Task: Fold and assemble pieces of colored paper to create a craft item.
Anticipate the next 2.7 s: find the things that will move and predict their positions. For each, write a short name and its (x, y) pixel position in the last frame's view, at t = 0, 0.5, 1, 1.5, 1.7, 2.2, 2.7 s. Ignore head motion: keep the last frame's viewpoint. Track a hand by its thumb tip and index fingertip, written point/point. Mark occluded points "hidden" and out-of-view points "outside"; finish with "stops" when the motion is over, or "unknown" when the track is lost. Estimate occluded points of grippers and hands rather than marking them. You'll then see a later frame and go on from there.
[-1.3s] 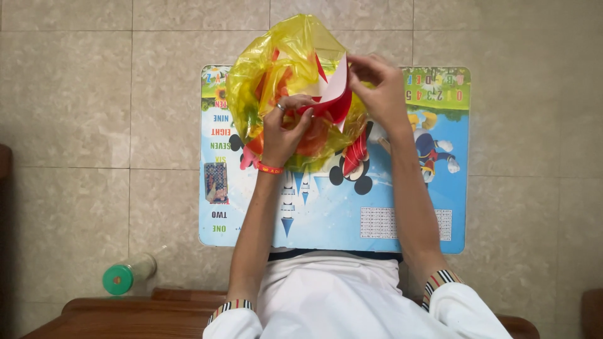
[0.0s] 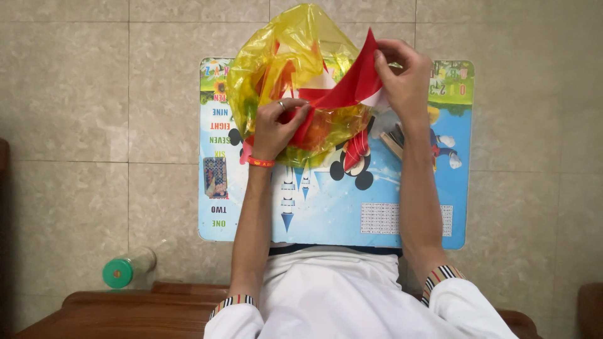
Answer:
red and white paper triangle: (356, 83) (374, 77) (336, 87) (316, 100) (317, 99) (299, 88) (287, 88)
red pointed paper pieces: (301, 122) (299, 123) (311, 143) stops
left hand: (306, 107)/(303, 104) (302, 105)/(299, 102) (335, 124)/(320, 76) (316, 106)/(304, 77) (327, 109)/(308, 74) (286, 95)/(289, 88) (269, 93)/(283, 103)
right hand: (378, 53)/(376, 44) (397, 48)/(394, 36) (352, 63)/(348, 49) (318, 94)/(318, 70) (318, 91)/(316, 77) (346, 71)/(343, 59) (321, 103)/(323, 82)

